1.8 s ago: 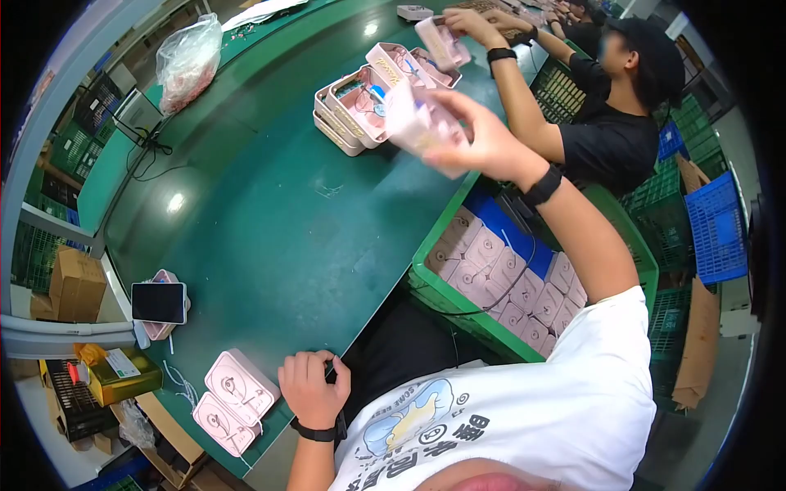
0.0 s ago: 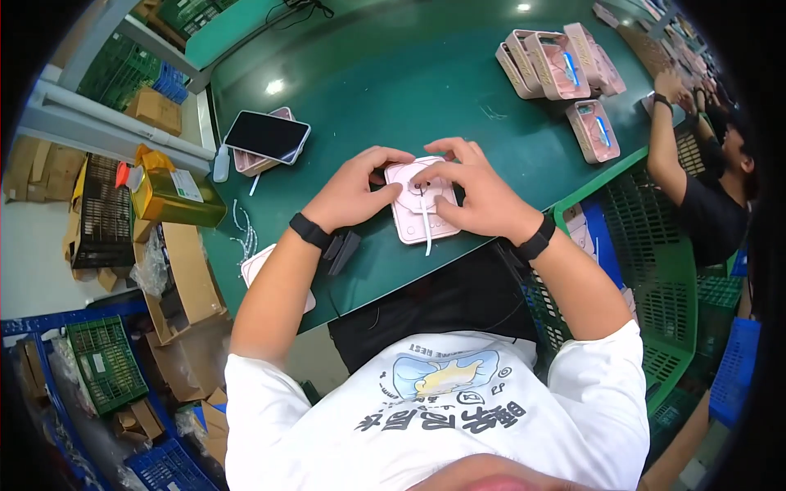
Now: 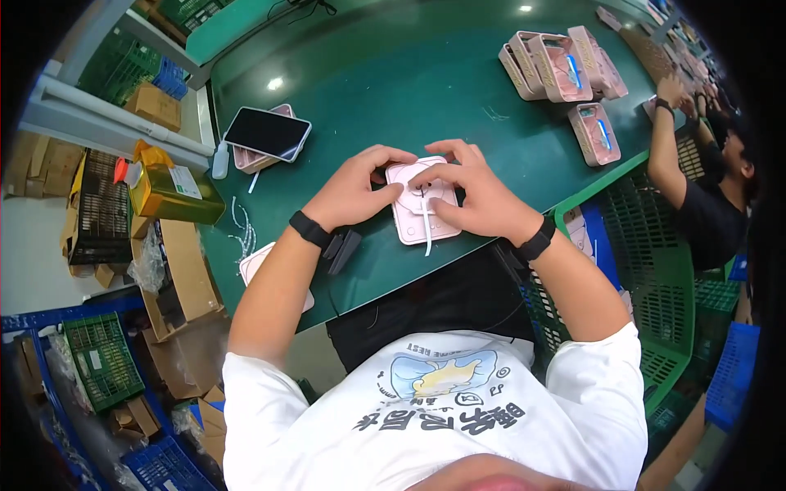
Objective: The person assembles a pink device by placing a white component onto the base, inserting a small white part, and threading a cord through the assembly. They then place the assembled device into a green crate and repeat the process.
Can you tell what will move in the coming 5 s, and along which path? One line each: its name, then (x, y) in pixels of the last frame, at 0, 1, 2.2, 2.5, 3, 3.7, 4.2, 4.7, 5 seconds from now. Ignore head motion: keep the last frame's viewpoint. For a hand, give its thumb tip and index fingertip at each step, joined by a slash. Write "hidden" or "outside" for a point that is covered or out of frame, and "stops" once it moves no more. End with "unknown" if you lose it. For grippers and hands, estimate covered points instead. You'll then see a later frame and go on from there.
left hand: (396, 188)/(407, 156) (402, 189)/(413, 162) (402, 188)/(414, 162) (402, 188)/(414, 162) (404, 189)/(415, 163) (403, 190)/(415, 162) (414, 184)/(417, 167) (401, 201)/(393, 199) (403, 183)/(395, 181)
right hand: (433, 199)/(423, 171) (444, 186)/(438, 173) (442, 194)/(439, 185) (447, 198)/(444, 190) (450, 194)/(447, 183) (444, 187)/(443, 179) (435, 188)/(431, 178) (443, 198)/(425, 184) (444, 199)/(424, 185)

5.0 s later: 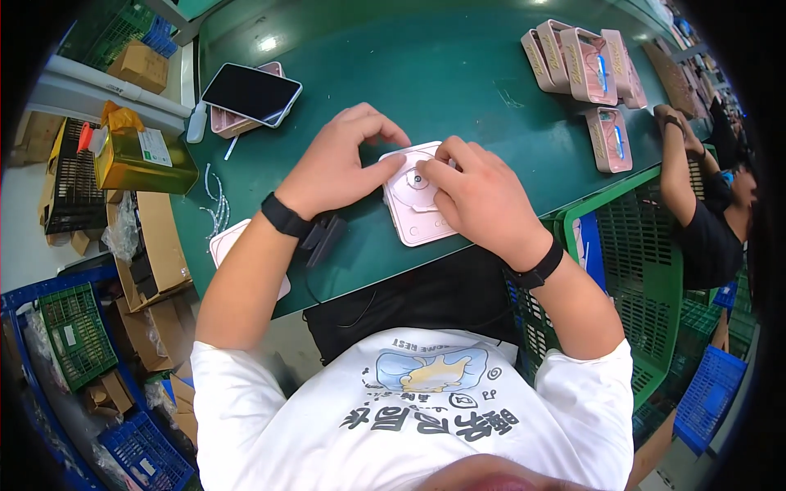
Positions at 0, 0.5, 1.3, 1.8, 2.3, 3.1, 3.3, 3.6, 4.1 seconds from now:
pink plastic device housing: (420, 195) (422, 194) (417, 193) (423, 196) (425, 196) (417, 181) (416, 180) (419, 179) (404, 180)
left hand: (404, 165)/(395, 161) (396, 185)/(391, 175) (413, 177)/(410, 167) (413, 183)/(409, 166) (416, 190)/(414, 166) (412, 179)/(412, 157) (409, 188)/(412, 177) (409, 189)/(410, 182) (414, 178)/(408, 158)
right hand: (447, 188)/(427, 170) (447, 185)/(429, 171) (416, 203)/(421, 193) (443, 194)/(446, 187) (441, 190)/(443, 177) (444, 178)/(452, 167) (437, 190)/(449, 178) (438, 189)/(447, 178) (435, 180)/(447, 171)

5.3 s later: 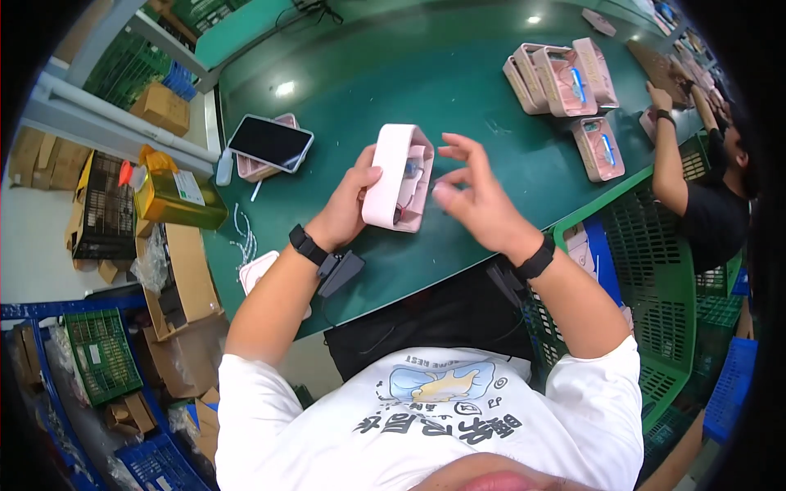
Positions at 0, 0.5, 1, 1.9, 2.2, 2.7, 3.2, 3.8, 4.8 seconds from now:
pink plastic device housing: (399, 178) (419, 205) (418, 199) (610, 142) stops
pink plastic device housing: (263, 276) (263, 276) (263, 276) (263, 276) (265, 283) (325, 222) (346, 218) (365, 222) (370, 221)
left hand: (394, 178)/(404, 144) (395, 196)/(417, 151) (373, 159)/(419, 167) (340, 247)/(344, 208) (267, 320)/(244, 247) (335, 254)/(327, 173) (332, 197)/(336, 166) (332, 193)/(331, 183) (338, 195)/(338, 185)
right hand: (434, 192)/(446, 142) (410, 262)/(436, 137) (442, 219)/(434, 148) (575, 132)/(603, 115) (363, 181)/(366, 181) (329, 187)/(331, 172) (337, 205)/(338, 197) (355, 197)/(359, 191) (371, 193)/(372, 189)

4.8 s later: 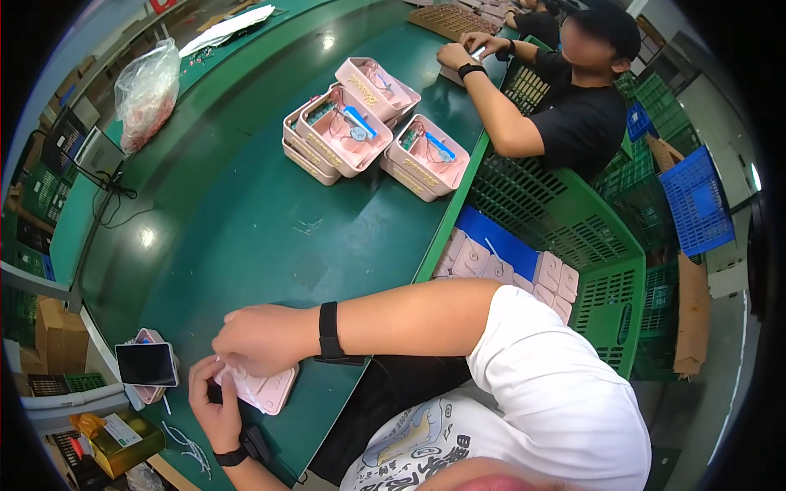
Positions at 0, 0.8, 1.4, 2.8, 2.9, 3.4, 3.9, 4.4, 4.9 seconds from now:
left hand: (227, 376)/(220, 367) (225, 377)/(219, 367) (226, 376)/(220, 366) (238, 377)/(230, 375) (240, 378)/(234, 379) (238, 377)/(237, 381) (251, 378)/(244, 382) (247, 386)/(239, 385) (234, 397)/(226, 398)
right hand: (247, 364)/(244, 361) (246, 361)/(239, 362) (239, 356)/(228, 353) (265, 344)/(249, 349) (264, 344)/(249, 349) (263, 349)/(245, 362) (263, 347)/(247, 361) (260, 355)/(244, 370) (246, 383)/(243, 378)

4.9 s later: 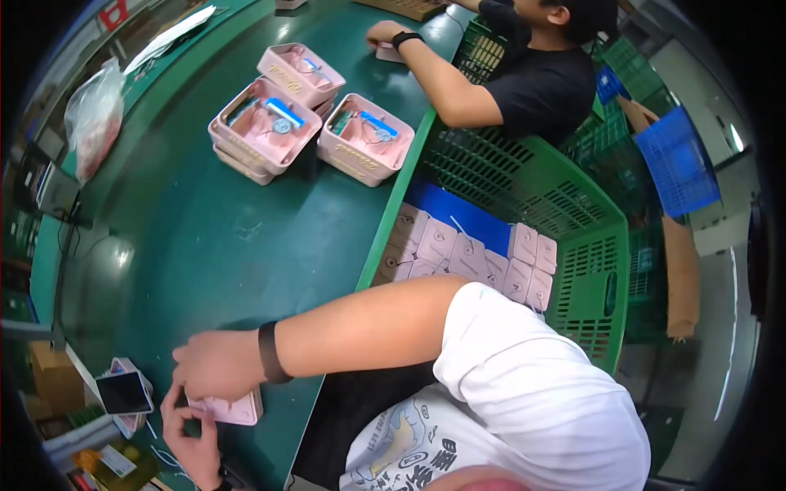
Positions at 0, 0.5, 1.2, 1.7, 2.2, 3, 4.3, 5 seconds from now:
pink plastic device housing: (230, 400) (229, 414) (223, 427) (219, 431) (223, 416) (231, 387) (231, 405) (223, 430)
left hand: (208, 414)/(200, 417) (194, 411)/(185, 403) (188, 413)/(177, 401) (190, 418)/(175, 401) (202, 400)/(196, 397) (214, 394)/(207, 385) (213, 408)/(199, 401) (193, 416)/(177, 395)
right hand: (214, 400)/(211, 395) (203, 413)/(197, 404) (194, 419)/(183, 412) (193, 421)/(186, 415) (222, 421)/(204, 408) (234, 386)/(237, 383) (217, 405)/(205, 388) (199, 417)/(182, 402)

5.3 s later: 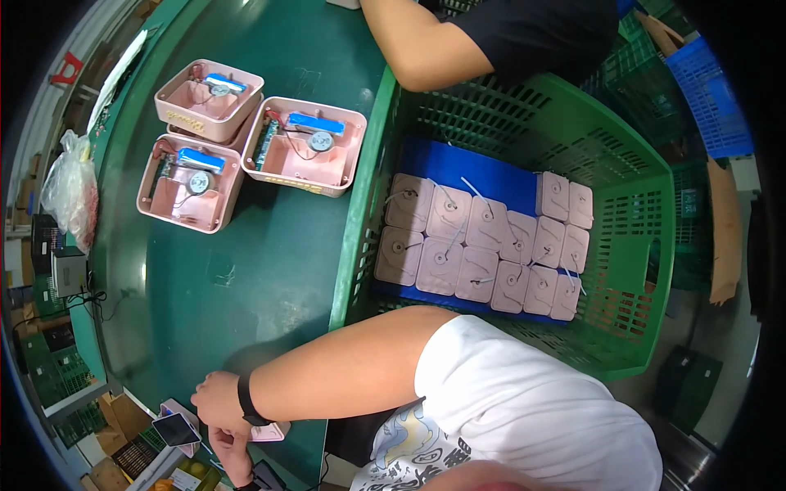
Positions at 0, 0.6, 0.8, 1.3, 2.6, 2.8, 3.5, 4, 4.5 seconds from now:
pink plastic device housing: (265, 430) (266, 423) (263, 425) (256, 427) (250, 383) (252, 385) (248, 407) (237, 423) (85, 174)
left hand: (241, 425)/(225, 412) (241, 423)/(229, 422) (240, 426)/(226, 412) (226, 425)/(210, 413) (247, 408)/(243, 411) (245, 403)/(233, 403) (267, 425)/(221, 401) (204, 433)/(209, 397) (212, 411)/(230, 382)
right hand: (240, 426)/(226, 417) (241, 426)/(234, 420) (238, 425)/(230, 418) (233, 418)/(216, 405) (232, 383)/(239, 371) (230, 381)/(237, 370) (231, 400)/(227, 381) (250, 429)/(196, 438) (107, 270)/(103, 114)

